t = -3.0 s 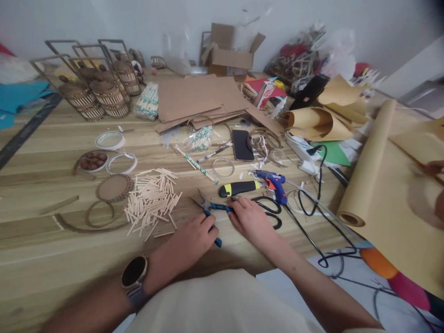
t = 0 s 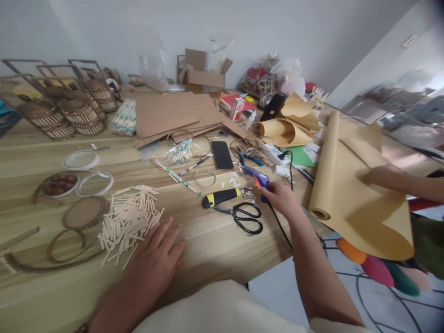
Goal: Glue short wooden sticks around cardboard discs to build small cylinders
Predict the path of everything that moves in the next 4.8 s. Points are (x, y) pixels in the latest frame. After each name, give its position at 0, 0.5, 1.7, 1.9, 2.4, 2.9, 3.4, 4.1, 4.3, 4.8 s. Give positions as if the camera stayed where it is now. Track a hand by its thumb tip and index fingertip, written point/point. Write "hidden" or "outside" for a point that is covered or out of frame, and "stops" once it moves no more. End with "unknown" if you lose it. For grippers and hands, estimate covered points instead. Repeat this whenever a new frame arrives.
blue hot glue gun: (260, 180) (279, 162) (233, 189) (230, 193) (230, 186) (212, 177) (222, 182) (222, 186) stops
cardboard disc with corrugated rim: (85, 212) (85, 212) (82, 207) (88, 204) (155, 205) (170, 215) (172, 216) (186, 196) (185, 194) (173, 200)
left hand: (181, 247)/(182, 244) (163, 254)/(164, 229) (98, 206)/(74, 201) (105, 204)/(79, 197) (160, 215)/(150, 192) (176, 227)/(176, 202) (176, 231)/(171, 200) (192, 208)/(186, 182) (193, 207)/(183, 180) (182, 204)/(170, 183)
right hand: (258, 187)/(263, 192) (272, 176)/(279, 173) (224, 203)/(220, 198) (219, 208)/(217, 204) (220, 202)/(217, 199) (203, 190)/(201, 185) (211, 195)/(211, 195) stops

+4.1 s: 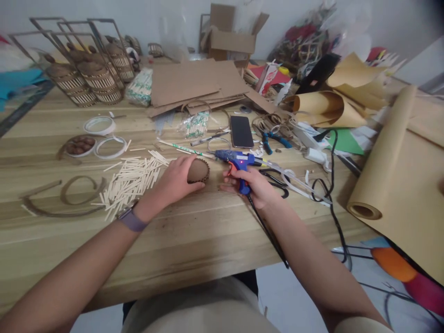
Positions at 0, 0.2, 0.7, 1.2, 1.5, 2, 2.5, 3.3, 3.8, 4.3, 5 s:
blue hot glue gun: (239, 162) (236, 162) (235, 162) (228, 166) (229, 166) (240, 160) (229, 161) (220, 173) (216, 169) (215, 179) (215, 172)
cardboard disc with corrugated rim: (197, 170) (195, 168) (181, 169) (188, 171) (177, 164) (182, 162) stops
cardboard disc with corrugated rim: hidden hidden hidden (197, 188) (198, 187) (204, 183) (189, 187) (180, 192) (182, 197) (179, 196) (183, 200)
left hand: (202, 183)/(197, 155) (203, 182)/(195, 153) (190, 173)/(180, 153) (195, 174)/(189, 166) (177, 156)/(183, 159) (211, 194)/(208, 173) (194, 193)/(202, 171) (191, 193)/(195, 177) (193, 199)/(196, 187) (191, 197)/(189, 185) (196, 204)/(200, 190)
right hand: (228, 173)/(229, 171) (227, 173)/(229, 170) (224, 173)/(227, 170) (224, 177)/(221, 171) (223, 177)/(220, 171) (227, 171)/(230, 165) (205, 182)/(214, 173) (196, 186)/(199, 183) (197, 185)/(203, 181) (197, 188)/(199, 185) (199, 186)/(201, 184)

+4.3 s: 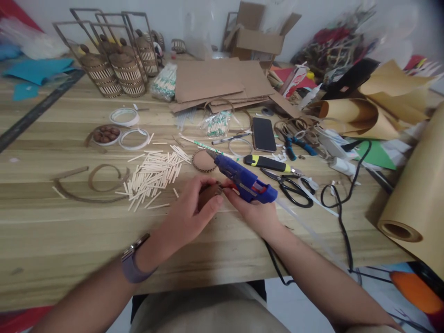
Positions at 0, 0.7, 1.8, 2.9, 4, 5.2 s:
blue hot glue gun: (244, 181) (244, 174) (258, 189) (255, 192) (256, 193) (261, 176)
cardboard disc with corrugated rim: (210, 195) (214, 199) (193, 182) (198, 185) (198, 188) (205, 193)
left hand: (219, 196)/(215, 184) (224, 204)/(227, 190) (206, 182)/(199, 169) (211, 188)/(211, 168) (211, 190)/(212, 177) (217, 200)/(215, 178)
right hand: (225, 188)/(225, 185) (226, 186)/(227, 185) (238, 196)/(240, 200) (237, 199)/(246, 206) (238, 199)/(243, 208) (239, 187)/(244, 185)

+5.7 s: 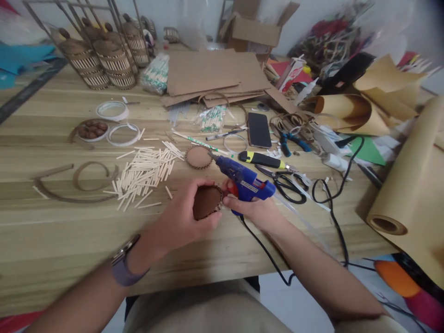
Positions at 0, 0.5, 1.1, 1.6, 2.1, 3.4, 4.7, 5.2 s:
blue hot glue gun: (244, 180) (239, 187) (243, 192) (238, 191) (240, 190) (247, 176) (242, 178) (240, 178)
cardboard disc with corrugated rim: (207, 202) (208, 207) (210, 208) (210, 207) (209, 207) (209, 198) (195, 189) (195, 189)
left hand: (218, 212)/(214, 185) (215, 216)/(210, 198) (218, 218)/(208, 203) (217, 218)/(210, 203) (220, 217)/(208, 204) (208, 211)/(210, 198) unknown
right hand: (221, 199)/(228, 192) (220, 206)/(223, 194) (225, 210)/(226, 204) (225, 212)/(224, 204) (223, 210)/(226, 201) (229, 191)/(233, 185) (227, 191)/(230, 186) (225, 193)/(229, 188)

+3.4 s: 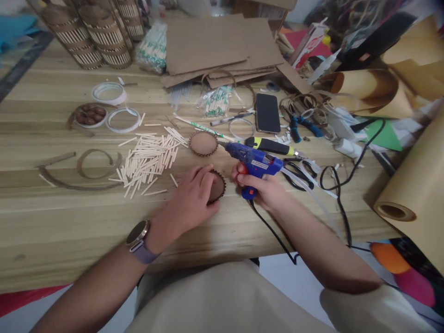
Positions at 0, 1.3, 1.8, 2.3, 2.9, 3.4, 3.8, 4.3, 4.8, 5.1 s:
blue hot glue gun: (255, 163) (249, 168) (247, 169) (250, 169) (247, 170) (244, 190) (235, 196) stops
cardboard disc with corrugated rim: (214, 186) (200, 177) (200, 177) (200, 177) (201, 174) (199, 171) stops
right hand: (236, 179)/(240, 172) (234, 179)/(237, 174) (232, 181)/(236, 175) (232, 179)/(236, 175) (230, 177)/(232, 178) (232, 197)/(232, 190) (228, 200)/(232, 201) stops

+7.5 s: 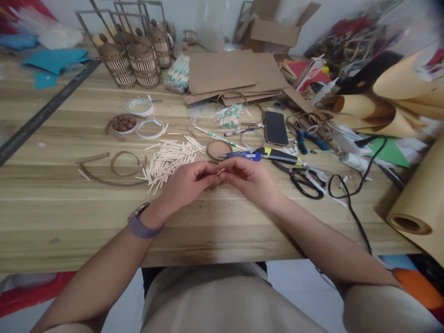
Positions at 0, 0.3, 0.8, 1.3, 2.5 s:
short wooden stick: (220, 172) (224, 175) (222, 184) stops
left hand: (221, 177)/(217, 182) (219, 182)/(214, 165) (214, 192)/(218, 160) (213, 190)/(217, 161) (213, 188)/(218, 165)
right hand: (219, 175)/(214, 171) (226, 172)/(224, 173) (224, 183)/(221, 183) stops

